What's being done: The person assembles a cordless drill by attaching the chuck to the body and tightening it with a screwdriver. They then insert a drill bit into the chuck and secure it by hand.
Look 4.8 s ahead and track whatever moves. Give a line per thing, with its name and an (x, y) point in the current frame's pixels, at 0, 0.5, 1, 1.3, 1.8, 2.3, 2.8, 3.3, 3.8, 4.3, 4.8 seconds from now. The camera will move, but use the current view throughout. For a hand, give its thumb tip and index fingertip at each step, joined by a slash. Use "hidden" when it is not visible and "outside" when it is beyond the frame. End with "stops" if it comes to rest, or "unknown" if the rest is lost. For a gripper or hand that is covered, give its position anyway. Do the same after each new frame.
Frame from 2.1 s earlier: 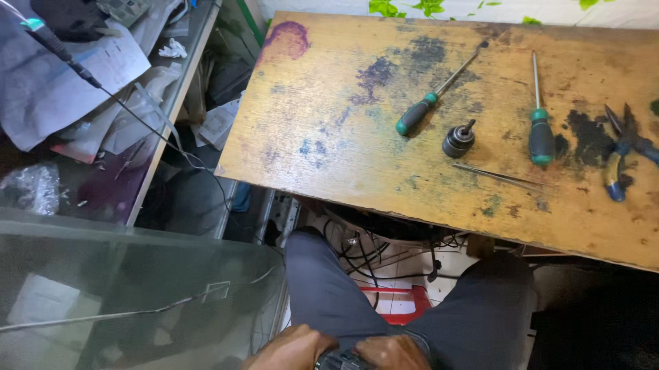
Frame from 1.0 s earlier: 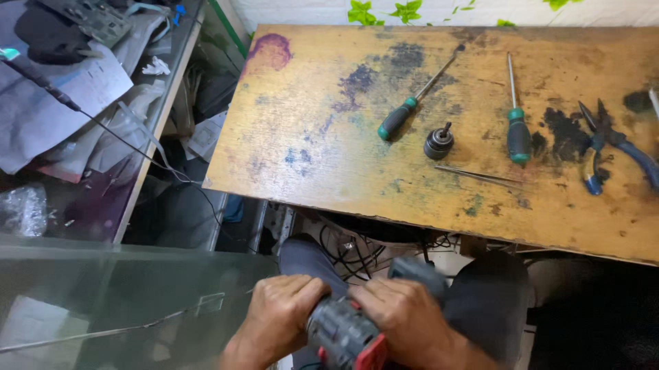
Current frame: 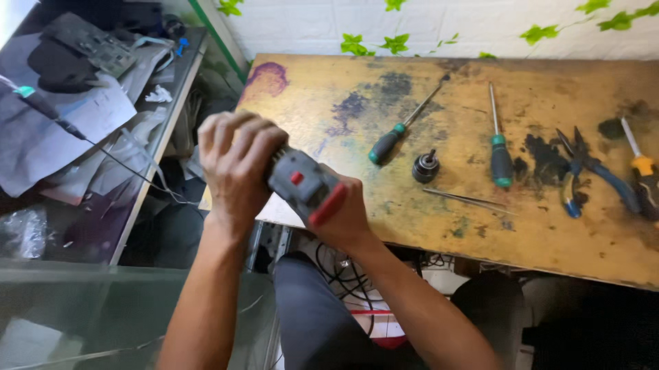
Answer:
gray and red cordless drill: (304, 187) (296, 125) (276, 132) (273, 134) (277, 136) (276, 134) (280, 132) (280, 132) (279, 131) (292, 145) (280, 140)
black drill chuck with bit: (425, 166) (425, 166) (422, 154) (400, 135) (436, 140) (436, 137) stops
green and black screwdriver: (498, 142) (498, 142) (498, 142) (498, 142) (498, 142) (498, 142) (498, 142) (498, 142) (498, 142) (527, 121) (450, 162)
left hand: (287, 136)/(287, 142) (330, 144)/(273, 100) (254, 148)/(243, 107) (260, 154)/(221, 117) (305, 161)/(272, 140) (312, 149)/(260, 138) (312, 150)/(265, 142) (312, 151)/(263, 142) (323, 164)/(253, 149) (332, 138)/(327, 140) (338, 145)/(332, 143)
right hand: (294, 201)/(308, 192) (314, 193)/(325, 151) (409, 167)/(423, 150) (389, 144)/(401, 112) (431, 154)/(441, 97) (379, 135)/(379, 139) (333, 127)/(340, 145) (339, 129)/(346, 165) (407, 157)/(411, 148) (538, 152)/(542, 130) (457, 181)/(465, 164)

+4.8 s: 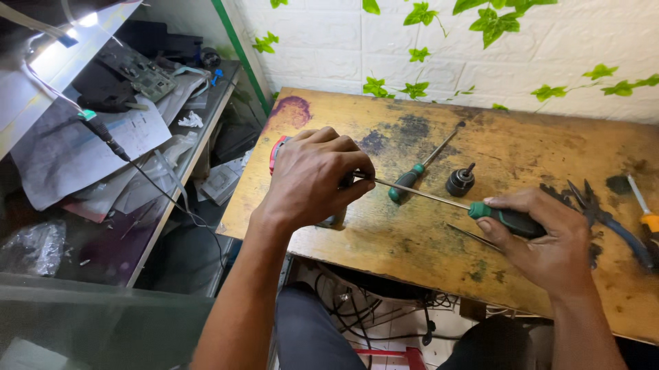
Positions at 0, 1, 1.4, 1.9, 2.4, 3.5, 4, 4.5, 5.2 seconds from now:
green and black screwdriver: (474, 209) (478, 202) (478, 199) (481, 199) (475, 196) (443, 189) (439, 191) (441, 193) (434, 193)
left hand: (375, 186)/(368, 184) (379, 192)/(367, 177) (380, 205)/(372, 175) (379, 192)/(368, 179) (381, 192)/(365, 178) (373, 194)/(364, 176) (369, 187)/(365, 180) stops
right hand: (483, 228)/(491, 213) (497, 202)/(491, 202) (484, 204)/(488, 198) (462, 232)/(481, 181) (455, 212)/(468, 186) (443, 200)/(470, 203) (440, 202)/(460, 196) (430, 207)/(449, 188) (432, 210)/(441, 194)

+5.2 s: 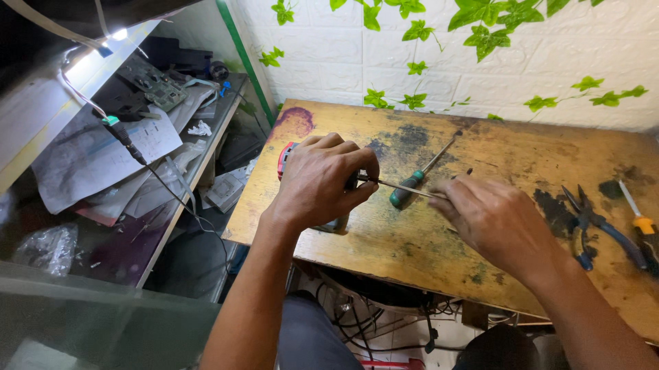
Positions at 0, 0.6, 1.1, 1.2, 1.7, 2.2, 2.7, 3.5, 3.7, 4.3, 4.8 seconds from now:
black drill chuck with bit: (458, 186) (458, 186) (458, 186) (458, 186) (458, 186) (458, 186) (458, 186) (458, 186) (458, 186) (457, 183) (392, 180)
green and black screwdriver: (432, 195) (435, 200) (427, 193) (425, 194) (424, 190) (452, 183) (408, 205) (507, 191) (507, 195) (507, 198) (508, 202)
left hand: (375, 189)/(370, 184) (376, 190)/(370, 185) (376, 191)/(369, 183) (377, 190)/(370, 184) (376, 191)/(368, 182) (381, 187)/(367, 184) (380, 201)/(364, 182) (370, 203)/(366, 165) (356, 210)/(342, 155) (351, 207)/(338, 166) (356, 204)/(336, 165)
right hand: (431, 211)/(439, 197) (425, 220)/(429, 191) (436, 207)/(440, 200) (435, 210)/(429, 192) (430, 205)/(440, 195) (426, 193)/(421, 199) (379, 180)/(373, 194) (494, 191)/(501, 189) (487, 188)/(500, 192) (452, 209)/(446, 173) (393, 207)/(410, 175)

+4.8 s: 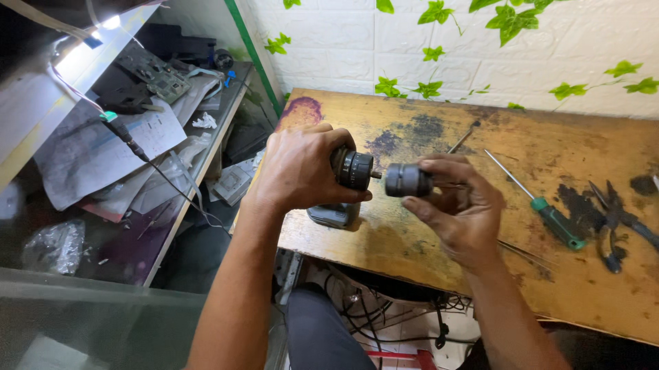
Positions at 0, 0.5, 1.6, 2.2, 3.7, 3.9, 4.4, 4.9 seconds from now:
gray and red cordless drill: (340, 175) (339, 172) (340, 176) (340, 177) (342, 177) (341, 178) (340, 178) (325, 173)
black drill chuck with bit: (409, 180) (396, 178) stops
left hand: (368, 203)/(347, 162) (361, 212)/(345, 163) (380, 218)/(380, 161) (376, 225)/(382, 153) (373, 225)/(380, 153) (373, 226)/(379, 153) (372, 225)/(379, 152) (329, 104)/(357, 87)
right hand: (408, 208)/(427, 174) (402, 183)/(419, 169) (397, 194)/(404, 154) (409, 183)/(414, 145) (405, 182)/(415, 154) (426, 164)/(425, 143) (407, 175)/(416, 144) (383, 202)/(391, 168)

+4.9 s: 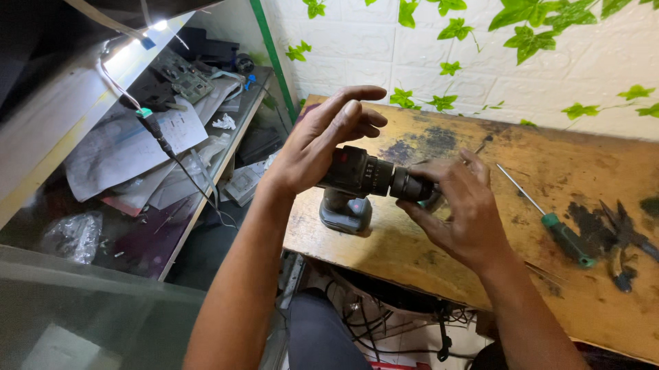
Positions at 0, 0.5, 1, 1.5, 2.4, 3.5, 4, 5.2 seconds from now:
gray and red cordless drill: (350, 178) (339, 179) (343, 179) (349, 178) (354, 180) (335, 175) (309, 167) (351, 183)
black drill chuck with bit: (412, 186) (409, 186) (406, 185) (414, 181) (411, 180) hidden hidden (401, 166)
left hand: (361, 112)/(385, 97) (330, 116)/(342, 95) (331, 142)/(339, 127) (332, 147)/(340, 132) (379, 201)/(383, 156) (390, 170)/(394, 174) (364, 158)/(366, 156) (363, 188)/(374, 140)
right hand: (401, 209)/(412, 176) (400, 210)/(406, 174) (376, 205)/(399, 164) (423, 208)/(415, 192) (412, 214)/(421, 196) (413, 204)/(424, 191) (393, 171)/(400, 167) (413, 171)/(416, 156)

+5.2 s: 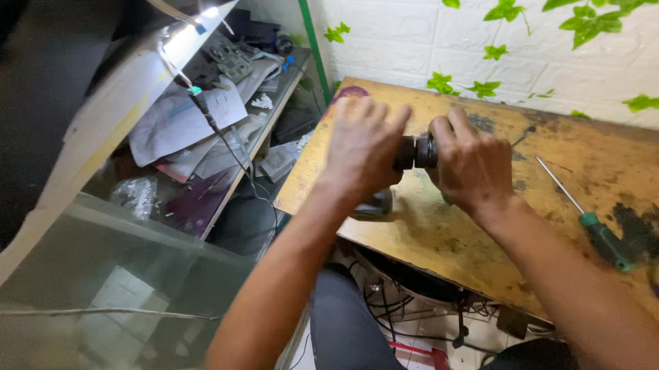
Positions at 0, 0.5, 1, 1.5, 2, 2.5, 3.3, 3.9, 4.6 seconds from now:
gray and red cordless drill: (376, 164) (374, 170) (379, 168) (376, 168) (374, 168) (374, 158) (390, 162) (399, 158) (395, 181)
black drill chuck with bit: (427, 151) (417, 162) (434, 165) (430, 166) (427, 166) (425, 159) (445, 175) (456, 182) (447, 207)
left hand: (388, 171)/(402, 124) (405, 187)/(394, 154) (410, 185)/(406, 156) (402, 186)/(398, 156) (400, 185)/(399, 155) (404, 184)/(389, 109) (385, 187)/(369, 182) (389, 197)/(373, 186) (363, 222)/(357, 206)
right hand: (440, 157)/(444, 142) (417, 175)/(426, 149) (420, 193)/(422, 173) (432, 191)/(430, 179) (428, 179)/(430, 155) (428, 155)/(440, 157) (420, 208)/(439, 198) (430, 204)/(452, 168) (439, 230)/(452, 216)

